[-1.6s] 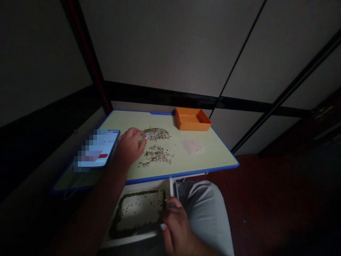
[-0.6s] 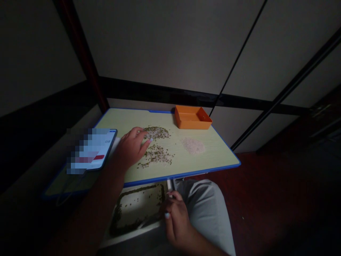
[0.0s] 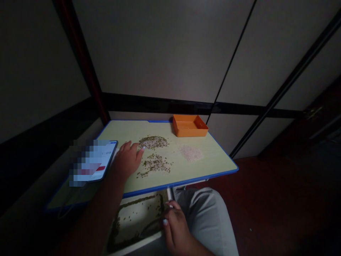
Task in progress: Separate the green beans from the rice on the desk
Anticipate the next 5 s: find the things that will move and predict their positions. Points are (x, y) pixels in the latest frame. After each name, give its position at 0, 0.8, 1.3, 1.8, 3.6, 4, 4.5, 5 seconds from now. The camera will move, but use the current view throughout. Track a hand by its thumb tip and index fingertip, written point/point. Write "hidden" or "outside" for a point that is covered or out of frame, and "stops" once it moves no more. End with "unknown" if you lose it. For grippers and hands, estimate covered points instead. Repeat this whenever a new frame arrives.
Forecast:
white plastic basin with gray handles: (137, 219) (137, 220) (136, 219) (137, 218) (141, 239) (140, 240) (141, 242) (138, 247)
clear plastic protractor: (153, 226) (153, 218) (154, 217) (152, 218) (161, 219) (164, 225) (159, 230) (156, 232)
left hand: (143, 149)/(140, 146) (123, 202)/(130, 196) (124, 225)/(125, 216) (109, 211)/(107, 197) (110, 227)/(98, 230) (106, 229)/(95, 239) (108, 229)/(95, 239) (107, 156)/(118, 161)
right hand: (167, 222)/(162, 225) (167, 211)/(160, 220) (168, 210)/(162, 220) (164, 211)/(159, 220) (172, 205)/(173, 218) (175, 213)/(171, 227) (168, 217)/(168, 225) (164, 220)/(164, 225)

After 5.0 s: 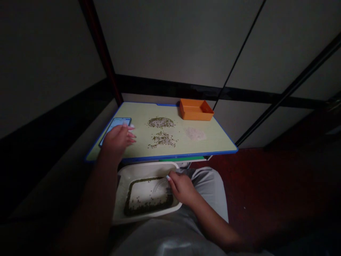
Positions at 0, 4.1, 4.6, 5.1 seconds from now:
white plastic basin with gray handles: (149, 192) hidden (165, 171) (174, 177)
clear plastic protractor: (161, 186) hidden (178, 174) (185, 175)

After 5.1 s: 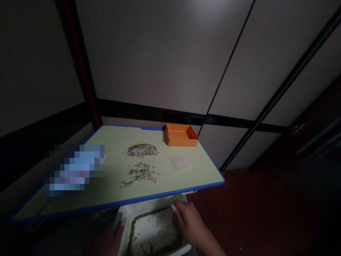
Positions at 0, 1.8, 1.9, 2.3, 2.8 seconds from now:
white plastic basin with gray handles: (153, 229) (148, 239) (148, 238) (138, 236) (146, 235)
clear plastic protractor: (167, 227) (165, 231) (166, 230) (158, 224) (162, 222)
left hand: (120, 223)/(122, 224) (115, 236)/(117, 239) (116, 234)/(118, 237) (108, 226)/(108, 234) unknown
right hand: (174, 207)/(173, 216) (175, 217)/(174, 224) (176, 216)/(174, 223) (166, 212)/(168, 221) (171, 211)/(172, 221)

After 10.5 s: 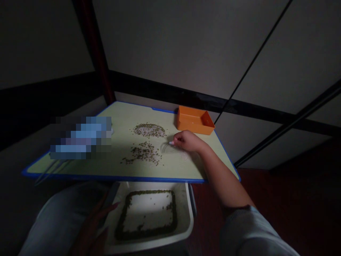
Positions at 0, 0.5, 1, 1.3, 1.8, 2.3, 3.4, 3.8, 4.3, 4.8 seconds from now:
clear plastic protractor: (170, 147) (171, 153) (171, 153) (172, 154) (172, 154) (173, 158) (171, 162) stops
left hand: (105, 227)/(112, 207) (105, 227)/(112, 207) (106, 227)/(111, 207) (105, 227)/(111, 207) (103, 228)/(111, 207) (103, 230)/(112, 207) (106, 229)/(114, 207) (107, 230)/(113, 205) (110, 240)/(122, 228) outside/(118, 250)
right hand: (171, 143)/(177, 147) (172, 148)/(175, 151) (172, 150)/(178, 152) (172, 150)/(177, 153) (172, 151)/(178, 154) (172, 154)/(178, 156) (170, 158)/(176, 160) stops

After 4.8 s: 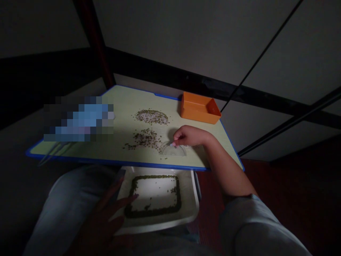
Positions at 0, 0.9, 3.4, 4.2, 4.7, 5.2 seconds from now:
left hand: (134, 237)/(124, 226) (121, 222)/(120, 232) unknown
right hand: (172, 146)/(178, 148) (172, 148)/(178, 149) (175, 143)/(183, 146) (176, 148)/(182, 149) (178, 145)/(185, 147) (173, 146)/(181, 149)

